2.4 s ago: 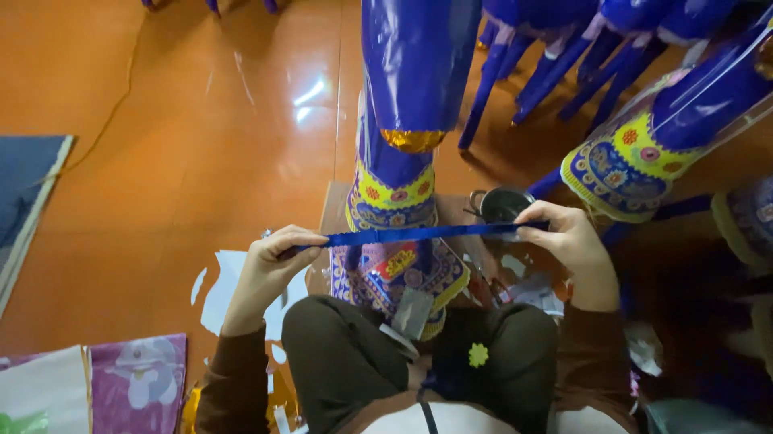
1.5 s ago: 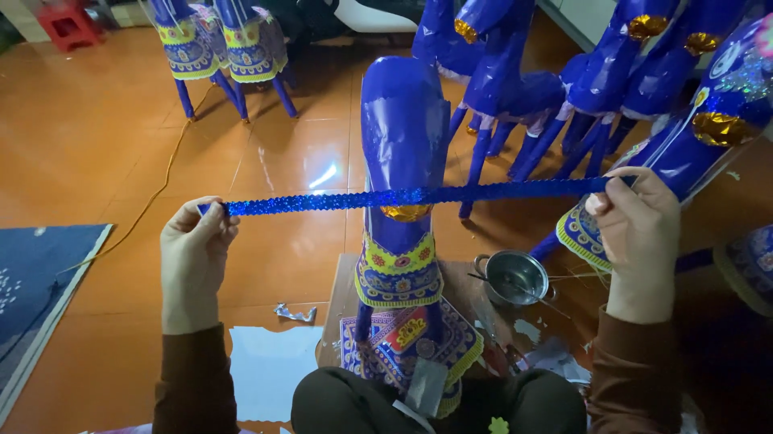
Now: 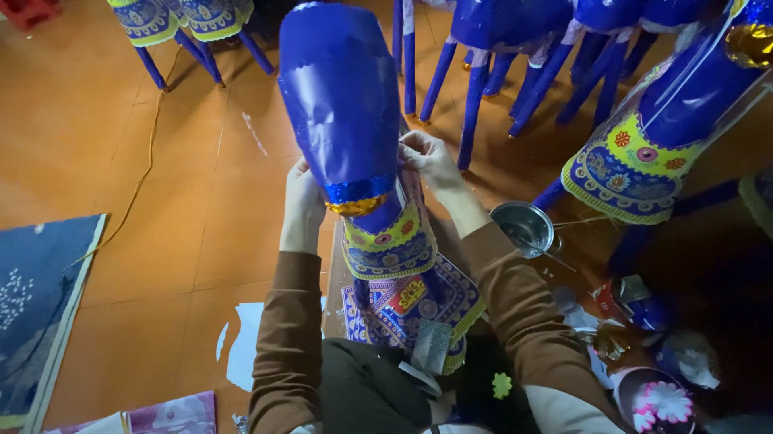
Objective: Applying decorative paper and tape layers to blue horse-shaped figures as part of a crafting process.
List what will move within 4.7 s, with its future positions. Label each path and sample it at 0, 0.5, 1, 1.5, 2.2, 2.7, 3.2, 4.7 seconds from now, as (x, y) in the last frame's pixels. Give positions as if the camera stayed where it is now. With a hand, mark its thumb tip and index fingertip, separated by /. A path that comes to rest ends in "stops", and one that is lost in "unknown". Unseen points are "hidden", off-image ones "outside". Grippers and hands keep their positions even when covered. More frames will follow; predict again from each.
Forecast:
blue sequin ribbon strip: (359, 189) (329, 202) (331, 205) (335, 197) (343, 182) stops
left hand: (324, 155)/(324, 158) (332, 157)/(332, 157) (304, 223)/(303, 218) (315, 168)/(314, 156) (299, 190)/(304, 171) (361, 300)/(352, 283) (359, 286)/(351, 280) (368, 291)/(357, 287)
right hand: (391, 144)/(392, 146) (380, 140)/(383, 143) (370, 151)/(377, 156) (372, 148)/(377, 150) (442, 182)/(433, 165) (480, 256)/(487, 251) (405, 173)/(398, 157) (407, 153)/(384, 148)

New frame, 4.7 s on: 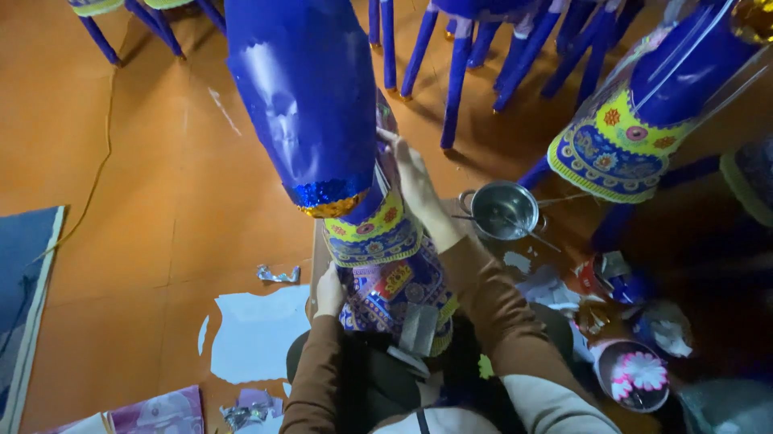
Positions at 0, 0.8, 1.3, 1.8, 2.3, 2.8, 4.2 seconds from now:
blue paper horse with yellow collar: (360, 199) (360, 236) (365, 233) (367, 240) (378, 226) (384, 227) (373, 218)
left hand: (353, 276)/(342, 271) (340, 239)/(340, 228) (342, 238)/(342, 237) (350, 285)/(347, 295) (356, 328)/(337, 309) (362, 315)/(341, 290) (370, 288)/(355, 283)
right hand: (399, 132)/(371, 125) (396, 155)/(397, 146) (390, 177)/(395, 157) (426, 191)/(423, 179) (442, 294)/(439, 283) (433, 297)/(439, 268) (437, 253)/(439, 248)

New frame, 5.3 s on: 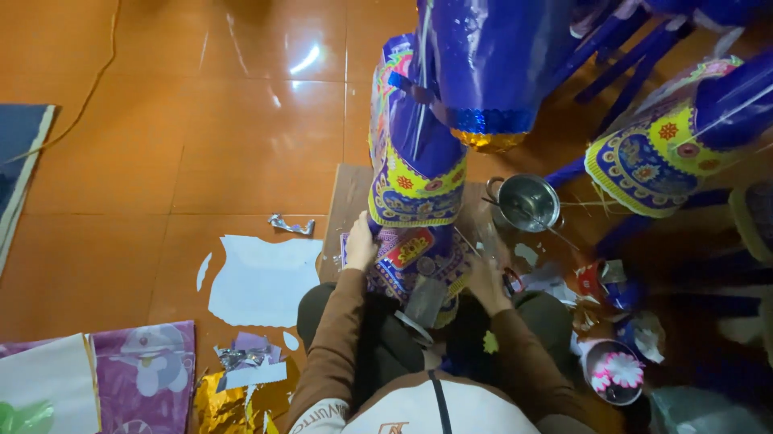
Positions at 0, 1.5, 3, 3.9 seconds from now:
blue sequin ribbon strip: (489, 121) (489, 121) (473, 120) (477, 121)
thin glue brush: (556, 233) (529, 210) (416, 187) (474, 218)
left hand: (381, 239)/(366, 213) (370, 250)/(370, 246) (365, 131)/(370, 118) (382, 88)/(383, 65)
right hand: (464, 267)/(467, 253) (527, 234)/(531, 221) (438, 229)/(431, 207) (490, 259)/(494, 241)

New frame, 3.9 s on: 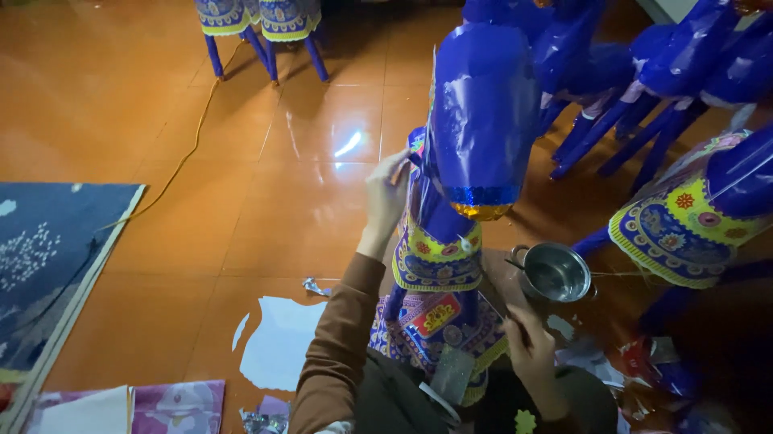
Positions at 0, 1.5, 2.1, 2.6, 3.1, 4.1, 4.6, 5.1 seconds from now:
blue sequin ribbon strip: (481, 194) (456, 183) (452, 182) (464, 180) (474, 188) stops
thin glue brush: (489, 283) (534, 127) (514, 110) (526, 101) (536, 109) (594, 299) (591, 293) hidden
left hand: (406, 167)/(407, 150) (388, 161)/(406, 145) (392, 161)/(409, 147) (395, 139)/(413, 136) (361, 162)/(380, 158) (344, 335)/(349, 330) (329, 352)/(329, 345) (285, 399)/(282, 393)
right hand: (506, 325)/(510, 306) (486, 169)/(476, 172) (482, 159)/(475, 162) (492, 152)/(481, 152) (517, 161)/(503, 160) (603, 321)/(599, 312) (598, 342)/(601, 341) (584, 356)/(583, 359)

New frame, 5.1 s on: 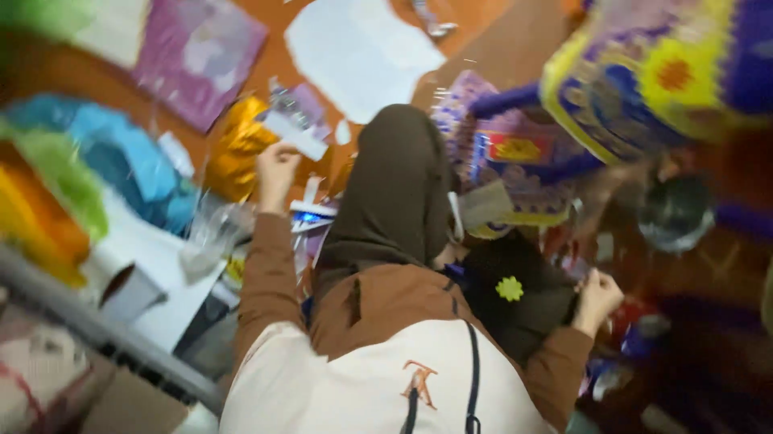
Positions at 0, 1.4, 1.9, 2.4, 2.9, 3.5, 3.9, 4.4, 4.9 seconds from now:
paper eye cutout: hidden (427, 180) (444, 211) (445, 212) (446, 214) (447, 217) (529, 229) hidden hidden
paper eye cutout: hidden hidden (315, 163) (326, 169) (326, 166) (309, 167) (346, 120) hidden hidden
left hand: (298, 155)/(296, 146) (348, 173)/(349, 163) (333, 170)/(326, 163) (326, 170)/(321, 164) (327, 168)/(327, 166) (309, 167)/(309, 158) (339, 110)/(330, 95) unknown
right hand: (596, 270)/(592, 271) (427, 181)/(430, 178) (456, 207)/(456, 200) (451, 211)/(449, 204) (451, 216)/(448, 209) (445, 220)/(448, 206) (514, 221)/(511, 218) outside unknown

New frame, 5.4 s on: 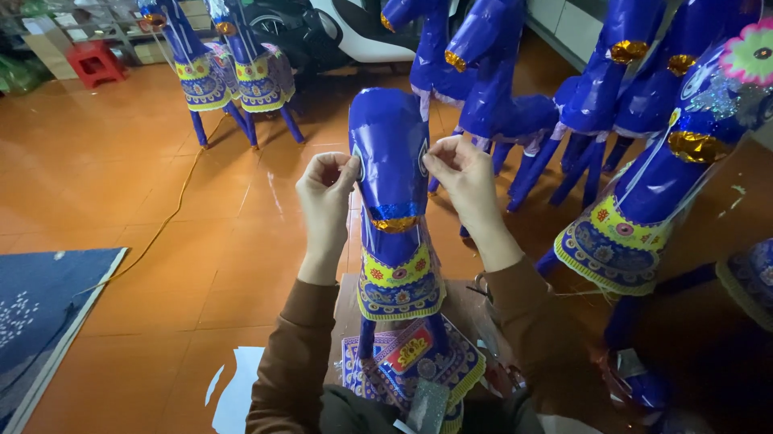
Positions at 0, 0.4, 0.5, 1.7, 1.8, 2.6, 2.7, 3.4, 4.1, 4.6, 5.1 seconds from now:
blue sequin ribbon strip: (394, 210) (394, 210) (394, 210) (394, 210) (394, 210) (394, 210) (394, 210) (374, 226) stops
paper eye cutout: (424, 158) (423, 159) (422, 159) (427, 158) (427, 156) (406, 163) stops
paper eye cutout: (358, 163) (359, 160) (359, 160) (364, 159) (364, 159) (339, 170) stops
left hand: (359, 155)/(351, 161) (358, 181)/(364, 158) (357, 183)/(366, 159) (352, 191)/(368, 167) (353, 192)/(370, 166) (327, 214)/(335, 192) (331, 226)/(336, 208) (330, 210)/(347, 196) stops
right hand: (421, 156)/(429, 155) (423, 157)/(426, 148) (422, 157)/(426, 149) (434, 161)/(432, 151) (431, 160)/(432, 150) (449, 181)/(439, 181) (437, 194)/(426, 190) (419, 205)/(399, 192) (415, 206)/(397, 191) (414, 217)/(400, 226) (419, 209)/(401, 198)

